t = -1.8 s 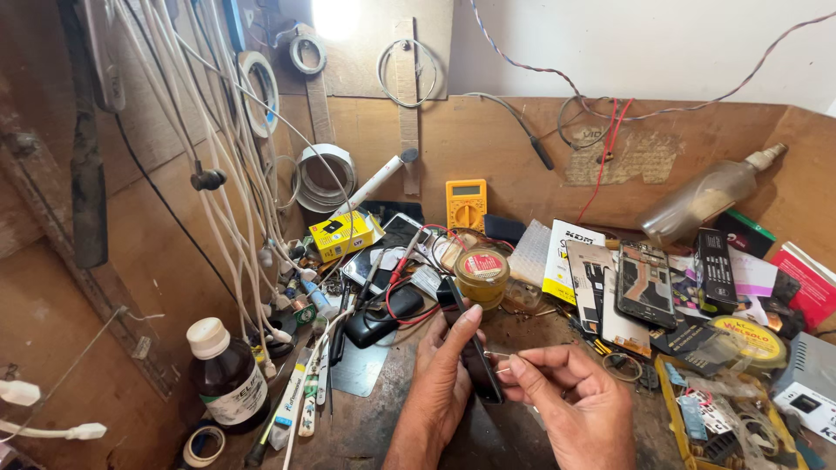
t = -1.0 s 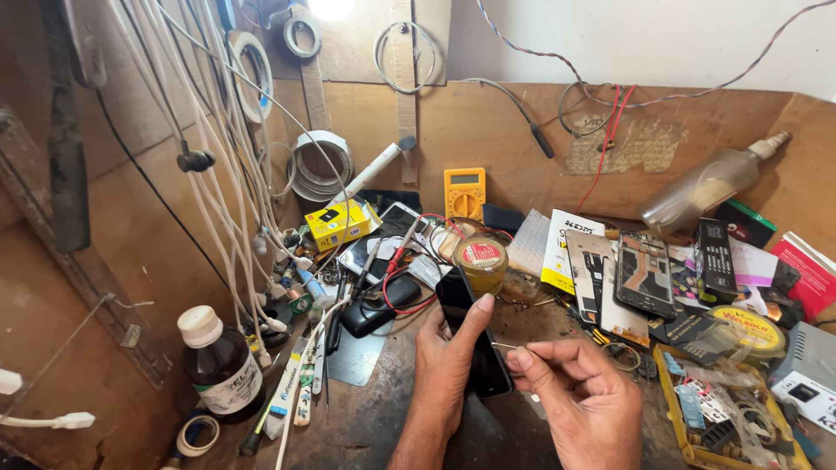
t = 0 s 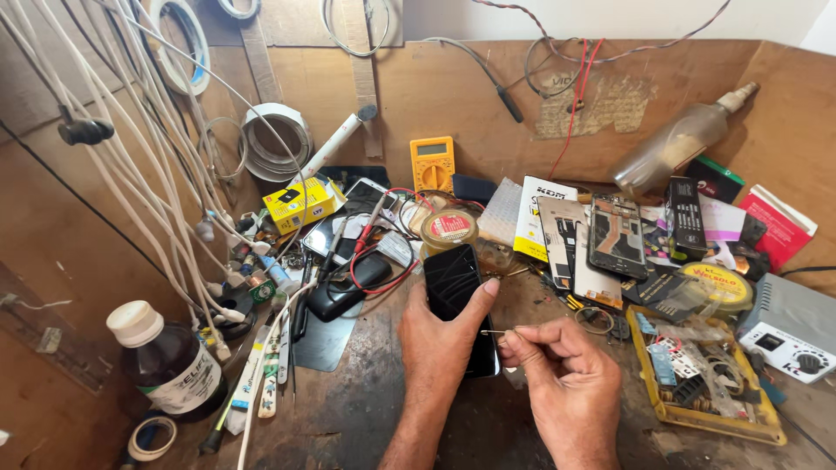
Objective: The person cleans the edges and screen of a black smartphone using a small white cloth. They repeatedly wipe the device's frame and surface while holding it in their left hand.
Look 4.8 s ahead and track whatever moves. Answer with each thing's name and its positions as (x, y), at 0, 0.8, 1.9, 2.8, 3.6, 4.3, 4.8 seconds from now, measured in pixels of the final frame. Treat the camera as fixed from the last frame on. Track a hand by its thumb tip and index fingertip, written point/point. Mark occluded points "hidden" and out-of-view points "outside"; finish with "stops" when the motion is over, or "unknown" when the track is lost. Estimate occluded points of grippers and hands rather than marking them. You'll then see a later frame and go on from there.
black smartphone: (461, 311) (470, 311) (469, 319) (437, 287) (430, 280) (439, 284) (438, 284)
metal safety pin: (496, 333) (517, 316) (498, 322) (486, 281) (483, 290) (474, 283) (468, 287)
left hand: (492, 285)/(457, 291) (498, 285)/(461, 295) (446, 273)/(458, 303) (443, 248)/(421, 268) (444, 253)/(418, 257) (458, 258)/(427, 257) (446, 253)/(434, 259)
right hand: (514, 339)/(517, 337) (531, 326)/(529, 323) (514, 334)/(518, 328) (498, 292)/(498, 290) (501, 300)/(500, 295) (489, 293)/(486, 289) (485, 298)/(484, 291)

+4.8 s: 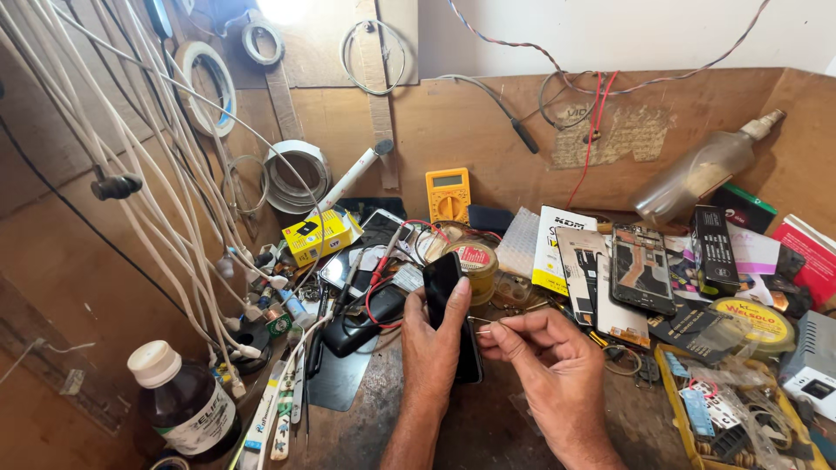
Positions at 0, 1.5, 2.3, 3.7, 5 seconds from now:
black smartphone: (453, 317) (454, 319) (457, 339) stops
metal safety pin: (483, 321) (528, 337) hidden hidden (527, 350)
left hand: (461, 286)/(448, 290) (482, 298)/(422, 290) (492, 322)/(430, 321) (490, 326)/(430, 317) (484, 317)/(435, 313)
right hand: (502, 333)/(501, 325) (543, 351)/(553, 350) (508, 377)/(509, 375) (503, 370)/(509, 371) (508, 390)/(508, 384)

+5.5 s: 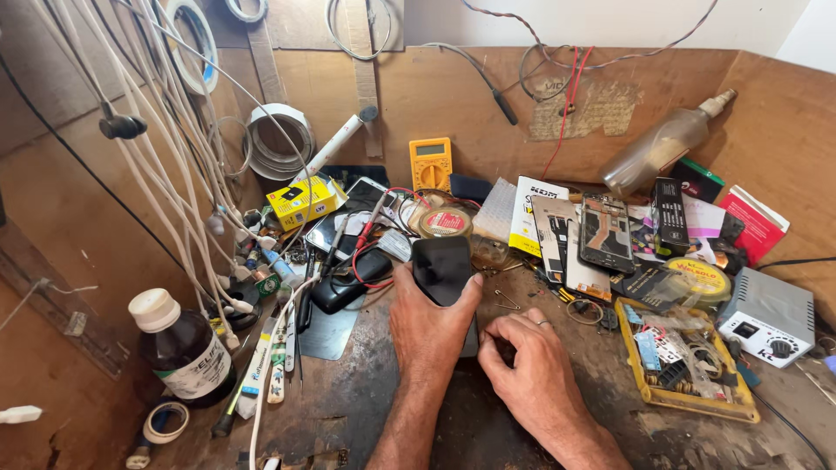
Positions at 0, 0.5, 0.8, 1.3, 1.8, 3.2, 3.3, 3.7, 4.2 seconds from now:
black smartphone: (445, 295) (444, 294) (438, 295) (442, 297) (434, 296) (425, 287) (426, 286) (427, 281) (430, 280)
small SIM card tray: hidden hidden (496, 328) (528, 321) (536, 322) hidden hidden hidden hidden
left hand: (478, 278)/(419, 268) (475, 279)/(419, 271) (469, 274)/(417, 268) (474, 276)/(415, 268) (428, 274)/(419, 264) (409, 253)/(391, 236) (408, 252)/(391, 238) (411, 246)/(391, 233) (416, 244)/(392, 230)
right hand: (486, 342)/(492, 341) (485, 344)/(494, 346) (503, 330)/(509, 333) (541, 319)/(548, 318) (554, 307)/(557, 307) (472, 330)/(469, 318) (469, 326)/(467, 316) (472, 318)/(469, 304) (475, 319)/(470, 307)

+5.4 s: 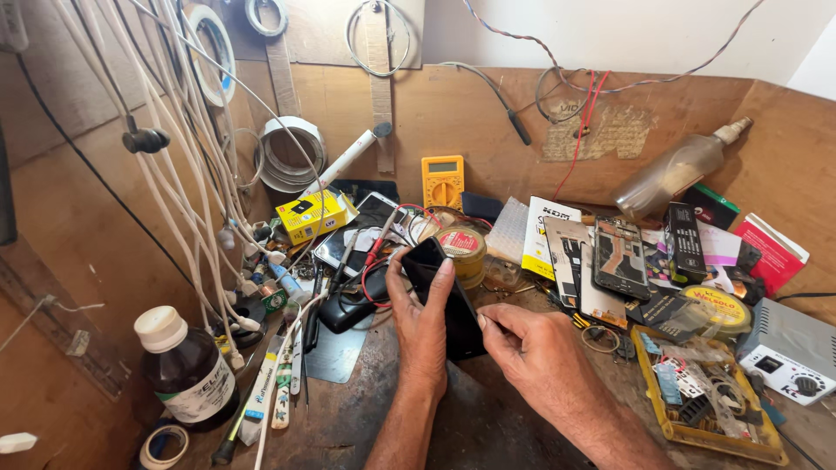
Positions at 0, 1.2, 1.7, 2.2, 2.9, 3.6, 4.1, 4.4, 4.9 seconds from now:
black smartphone: (445, 299) (445, 300) (437, 305) (431, 308) (430, 311) (426, 315) (446, 320) stops
white and blue craft knife: (261, 388) (261, 388) (261, 388) (261, 388) (261, 388) (261, 388) (253, 381) (247, 376) (234, 366)
left hand: (444, 265)/(414, 245) (437, 263)/(408, 246) (405, 252)/(410, 251) (397, 258)/(402, 265) (392, 261)/(402, 273) (389, 264)/(403, 277) (399, 265)/(412, 276) stops
right hand: (485, 327)/(484, 314) (476, 308)/(475, 298) (468, 316)/(468, 300) (457, 315)/(455, 299) (437, 300)/(440, 290) (422, 294)/(421, 279) (253, 431)/(257, 409) (270, 418)/(262, 410) (249, 376)/(243, 364)

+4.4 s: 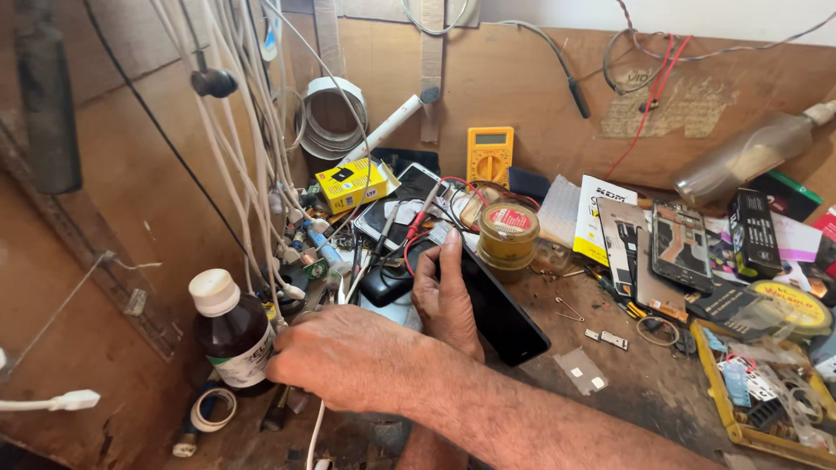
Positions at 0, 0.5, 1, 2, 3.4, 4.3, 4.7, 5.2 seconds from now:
black smartphone: (491, 300) (494, 303) (485, 298) (483, 297) (487, 304) (494, 307) (512, 298) (516, 299)
white and blue craft knife: (299, 345) (292, 334) (608, 253) (531, 251) hidden (713, 302) (710, 325) (618, 308)
round amber jar with red label: (507, 235) (507, 235) (507, 235) (500, 220) (490, 222) stops
left hand: (447, 238)/(461, 252) (450, 241)/(460, 254) (438, 234)/(452, 252) (440, 237)/(452, 251) (449, 240)/(464, 251) (453, 236)/(464, 247) (469, 228)/(479, 248) (472, 230)/(482, 250)
right hand: (316, 388)/(308, 379) (307, 346)/(303, 333) (604, 232)/(608, 228) (487, 261)/(529, 227) (557, 284)/(604, 279) (684, 286)/(714, 295) (704, 309)/(686, 318) (605, 305)/(601, 303)

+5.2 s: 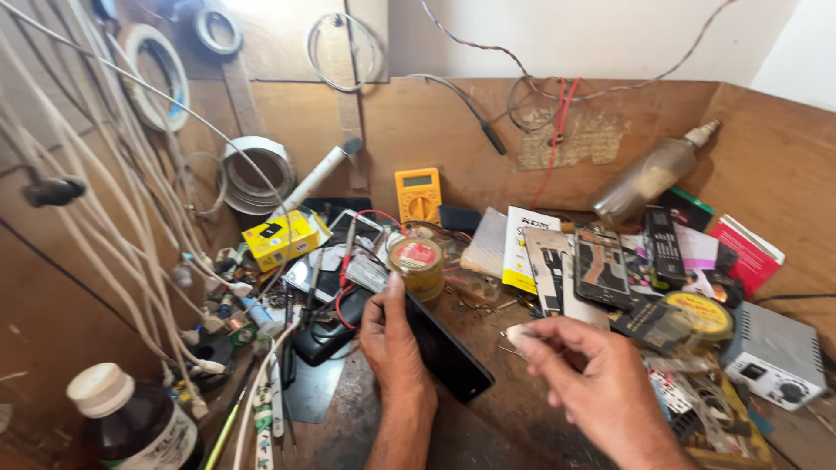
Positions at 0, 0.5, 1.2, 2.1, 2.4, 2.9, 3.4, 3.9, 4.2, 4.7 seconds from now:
black smartphone: (440, 346) (436, 346) (433, 347) (436, 348) (431, 348) (431, 348) (437, 348) (414, 342) (423, 324) (519, 355)
white and blue craft knife: (533, 345) (497, 355) (501, 360) (519, 373) (521, 384) (520, 392) (528, 386) (536, 378) (521, 398) hidden
left hand: (390, 282)/(404, 300) (387, 283)/(400, 300) (387, 283)/(398, 300) (385, 284)/(398, 299) (382, 287)/(393, 282) (382, 287)/(393, 286) (383, 289)/(393, 302) (357, 294)/(371, 305) (393, 283)/(388, 289) (450, 350)/(441, 331)
right hand: (520, 344)/(520, 340) (480, 354)/(479, 329) (480, 355)/(483, 334) (505, 374)/(507, 351) (503, 382)/(506, 357) (501, 385)/(505, 362) (507, 381)/(510, 358) (520, 337)/(522, 349) (497, 307)/(483, 349) (514, 338)/(529, 278)

